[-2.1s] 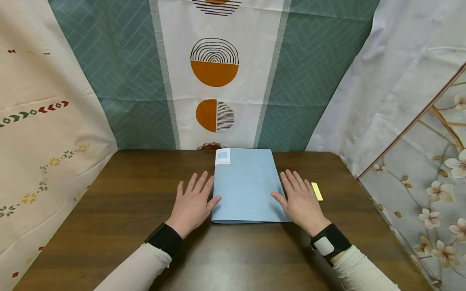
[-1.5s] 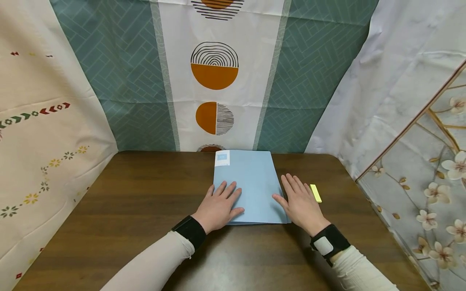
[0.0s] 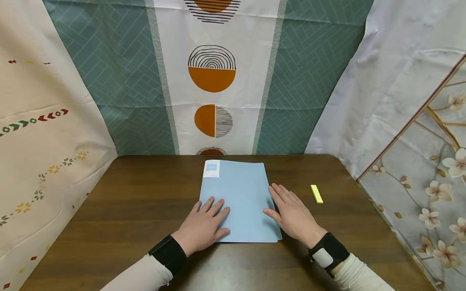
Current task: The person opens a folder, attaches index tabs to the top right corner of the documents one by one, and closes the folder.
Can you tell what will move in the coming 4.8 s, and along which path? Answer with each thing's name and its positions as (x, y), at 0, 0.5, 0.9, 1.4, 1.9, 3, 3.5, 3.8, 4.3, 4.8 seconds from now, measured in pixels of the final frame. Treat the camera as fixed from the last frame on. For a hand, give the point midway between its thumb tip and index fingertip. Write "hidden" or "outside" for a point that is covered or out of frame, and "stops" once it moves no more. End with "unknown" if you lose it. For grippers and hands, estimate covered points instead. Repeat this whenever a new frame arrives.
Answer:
light blue folder with clipped documents: (237, 200) (229, 204) (227, 206) (227, 206) (227, 205) (227, 202) (219, 203) (212, 203) (199, 201) (190, 202)
left hand: (226, 221) (217, 227) (215, 229) (218, 235) (221, 239) (215, 218) (201, 205) (186, 198) (153, 194) (143, 205)
right hand: (266, 201) (260, 212) (263, 219) (263, 223) stops

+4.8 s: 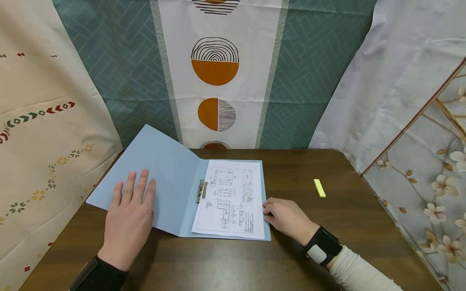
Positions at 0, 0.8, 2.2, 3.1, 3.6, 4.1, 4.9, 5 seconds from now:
light blue folder with clipped documents: (192, 194) (191, 194) (191, 201) (192, 207) stops
left hand: (147, 196) (182, 210) (193, 208) (199, 205) stops
right hand: (262, 218) (263, 218) (261, 216) (263, 207) (290, 193) (309, 189) (318, 191) (319, 192)

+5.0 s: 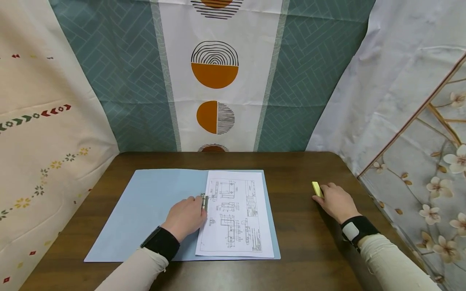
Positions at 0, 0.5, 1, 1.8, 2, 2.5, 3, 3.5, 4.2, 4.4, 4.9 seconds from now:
yellow pad of index tabs: (317, 190) (318, 189) (315, 190) (302, 193) (296, 192) (282, 194) (276, 195) (269, 197) (263, 198) (260, 198) (256, 200)
left hand: (199, 209) (199, 209) (199, 209) (199, 209) (199, 209) (200, 208) (200, 208) (200, 209) (206, 205) (219, 203) (241, 204)
right hand: (317, 194) (321, 196) (320, 196) (306, 197) (300, 195) (286, 196) (279, 198) (272, 201) (265, 202) (262, 202) (257, 204)

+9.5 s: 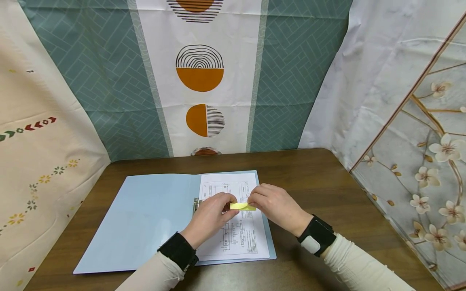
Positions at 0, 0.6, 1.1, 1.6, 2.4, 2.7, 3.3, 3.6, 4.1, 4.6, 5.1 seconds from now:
yellow pad of index tabs: (242, 207) (241, 207) (240, 207) (240, 207) (241, 207) (242, 208) (243, 209) (239, 210) (237, 222) (236, 252) (234, 271)
single yellow index tab: hidden hidden hidden hidden (243, 205) (243, 205) (242, 204) (241, 198) (246, 191) (249, 191) (251, 191)
left hand: (235, 212) (234, 212) (233, 212) (232, 212) (234, 213) (234, 213) (235, 214) (232, 214) (229, 224) (226, 257) (223, 276)
right hand: (249, 208) (246, 211) (247, 210) (245, 208) (246, 207) (246, 207) (245, 202) (247, 197) (254, 194) stops

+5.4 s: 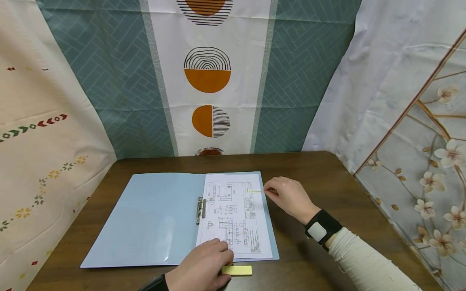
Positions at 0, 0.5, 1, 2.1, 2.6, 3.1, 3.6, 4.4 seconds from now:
single yellow index tab: (256, 192) (256, 190) (255, 185) (257, 178) stops
left hand: (226, 275) (230, 267) (230, 217) (245, 187) (251, 184) (254, 188) stops
right hand: (263, 193) (264, 192) (263, 185) (263, 174) (262, 175) (262, 177) (265, 180) (262, 183)

